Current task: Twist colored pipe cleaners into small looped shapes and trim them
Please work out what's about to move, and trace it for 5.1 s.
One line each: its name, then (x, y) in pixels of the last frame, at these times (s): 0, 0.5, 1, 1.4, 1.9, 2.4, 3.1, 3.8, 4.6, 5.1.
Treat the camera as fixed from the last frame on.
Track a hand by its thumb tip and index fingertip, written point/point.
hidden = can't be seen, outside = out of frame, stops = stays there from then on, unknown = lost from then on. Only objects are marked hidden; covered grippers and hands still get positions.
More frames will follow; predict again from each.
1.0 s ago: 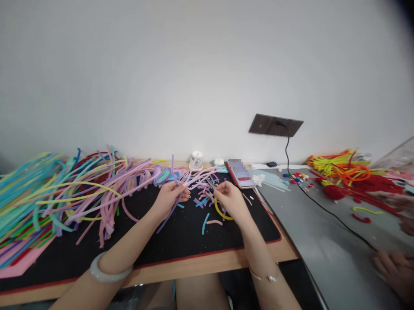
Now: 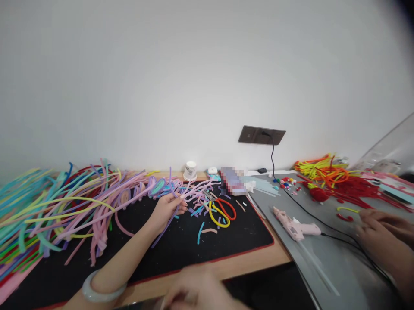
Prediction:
pink and purple pipe cleaner bundle: (187, 195) (193, 198) (193, 200) (192, 198) (191, 197) (190, 196) (191, 194) (192, 199) (194, 199) (195, 206)
left hand: (187, 196)/(183, 200) (191, 200)/(188, 203) (192, 201)/(189, 205) (192, 202)/(187, 205) (190, 201)/(185, 204) (187, 199)/(182, 203) (185, 195)/(181, 195) (193, 200)/(188, 205) (192, 204)/(187, 210) (196, 209)/(191, 216)
right hand: (179, 271)/(174, 271) (192, 198)/(194, 198) (198, 194)/(202, 197) (199, 193)/(201, 196) (202, 192)/(205, 195) (206, 191)/(208, 193) (208, 188)/(211, 191) (193, 198)/(194, 203) (224, 180)/(225, 186) (193, 203)/(197, 205)

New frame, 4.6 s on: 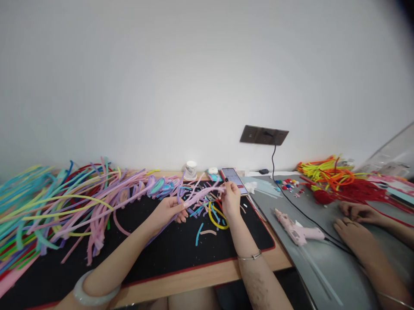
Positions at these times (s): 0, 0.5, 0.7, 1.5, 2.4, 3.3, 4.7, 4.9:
pink and purple pipe cleaner bundle: (193, 200) (194, 206) (193, 204) (191, 196) (187, 194) (186, 191) (187, 209) (187, 209)
left hand: (191, 204)/(185, 210) (195, 209)/(190, 216) (192, 205)/(186, 210) (187, 196)/(184, 197) (183, 192)/(181, 195) (184, 194)/(184, 194) (185, 198)/(177, 213) (183, 198)/(178, 210)
right hand: (224, 181)/(225, 187) (191, 203)/(196, 206) (197, 196)/(201, 201) (204, 190)/(208, 195) (205, 190)/(209, 195) (203, 192)/(207, 197) (185, 215)/(189, 222) (186, 213)/(190, 221)

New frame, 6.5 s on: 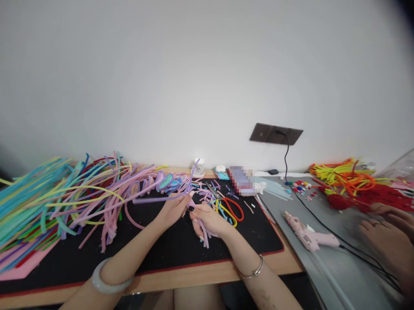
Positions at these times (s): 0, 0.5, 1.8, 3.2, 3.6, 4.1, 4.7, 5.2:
pink and purple pipe cleaner bundle: (195, 208) (193, 207) (194, 204) (189, 226) (190, 227) (196, 221) (199, 218) (195, 221)
left hand: (193, 194)/(184, 211) (190, 189)/(191, 201) (197, 197)/(196, 204) (202, 218)/(193, 233) (203, 219)/(192, 232) (203, 212)/(200, 224) (201, 208)/(194, 223) (205, 214)/(201, 229)
right hand: (190, 210)/(194, 220) (191, 210)/(195, 220) (192, 209)/(194, 221) (196, 206)/(204, 216) (196, 207)/(204, 215) (197, 203)/(203, 213) stops

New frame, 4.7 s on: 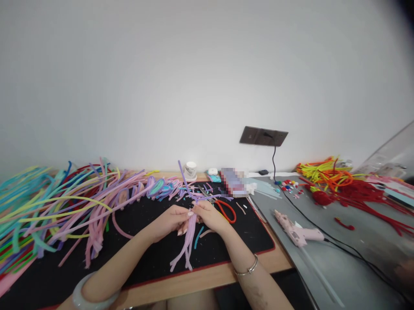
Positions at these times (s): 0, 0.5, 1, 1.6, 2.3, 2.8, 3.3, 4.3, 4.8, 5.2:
left hand: (194, 213)/(186, 229) (198, 218)/(194, 234) (198, 223)/(191, 239) (199, 223)/(189, 241) (196, 214)/(192, 218) (196, 212)/(189, 218) (196, 220)/(188, 228) (197, 214)/(198, 224) (198, 216)/(192, 230) (199, 222)/(191, 233)
right hand: (190, 206)/(196, 217) (189, 205)/(198, 216) (186, 214)/(195, 222) (194, 200)/(197, 206) (192, 202)/(200, 208) (193, 204)/(199, 209) (196, 200)/(202, 206) (191, 204)/(196, 208) (189, 205)/(197, 217) (189, 205)/(199, 214)

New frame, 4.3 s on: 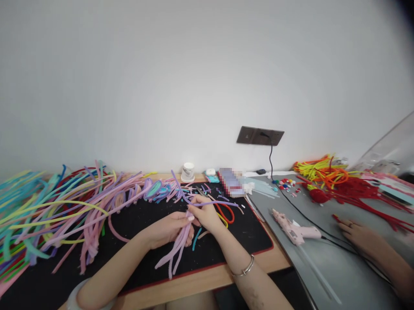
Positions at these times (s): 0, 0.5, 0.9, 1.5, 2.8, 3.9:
pink and purple pipe cleaner bundle: (185, 227) (183, 229) (184, 230) (194, 219) (186, 223) (184, 217)
left hand: (195, 215)/(196, 225) (195, 218)/(190, 231) (197, 223)/(189, 234) (199, 233)/(190, 247) (195, 218)/(193, 227) (186, 199)/(185, 204)
right hand: (188, 205)/(194, 209) (187, 206)/(195, 218) (187, 206)/(197, 215) (198, 194)/(203, 207) (187, 203)/(192, 212) (193, 199)/(196, 202)

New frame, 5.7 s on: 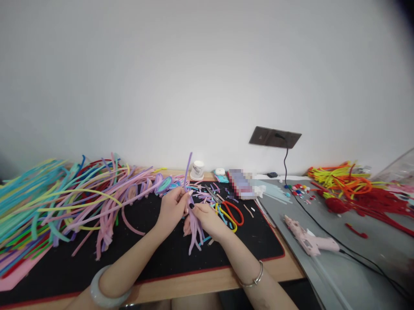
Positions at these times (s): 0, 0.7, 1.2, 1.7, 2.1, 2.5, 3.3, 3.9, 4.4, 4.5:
pink and purple pipe cleaner bundle: (192, 214) (189, 204) (188, 205) (189, 205) (189, 206) (189, 206) (197, 216) (197, 208) (202, 211) (201, 213)
red and yellow handled scissors: (228, 212) (228, 212) (223, 205) (262, 191) (267, 197) (293, 204) outside hidden hidden hidden
left hand: (191, 193)/(185, 203) (187, 188)/(183, 199) (187, 189)/(181, 200) (188, 189)/(183, 200) (188, 189)/(183, 201) (189, 190)/(183, 201) (198, 198)/(190, 207) (193, 193)/(188, 200) unknown
right hand: (189, 204)/(186, 214) (217, 198)/(216, 201) (224, 211)/(227, 208) (254, 189)/(256, 194) (264, 193)/(264, 193) unknown

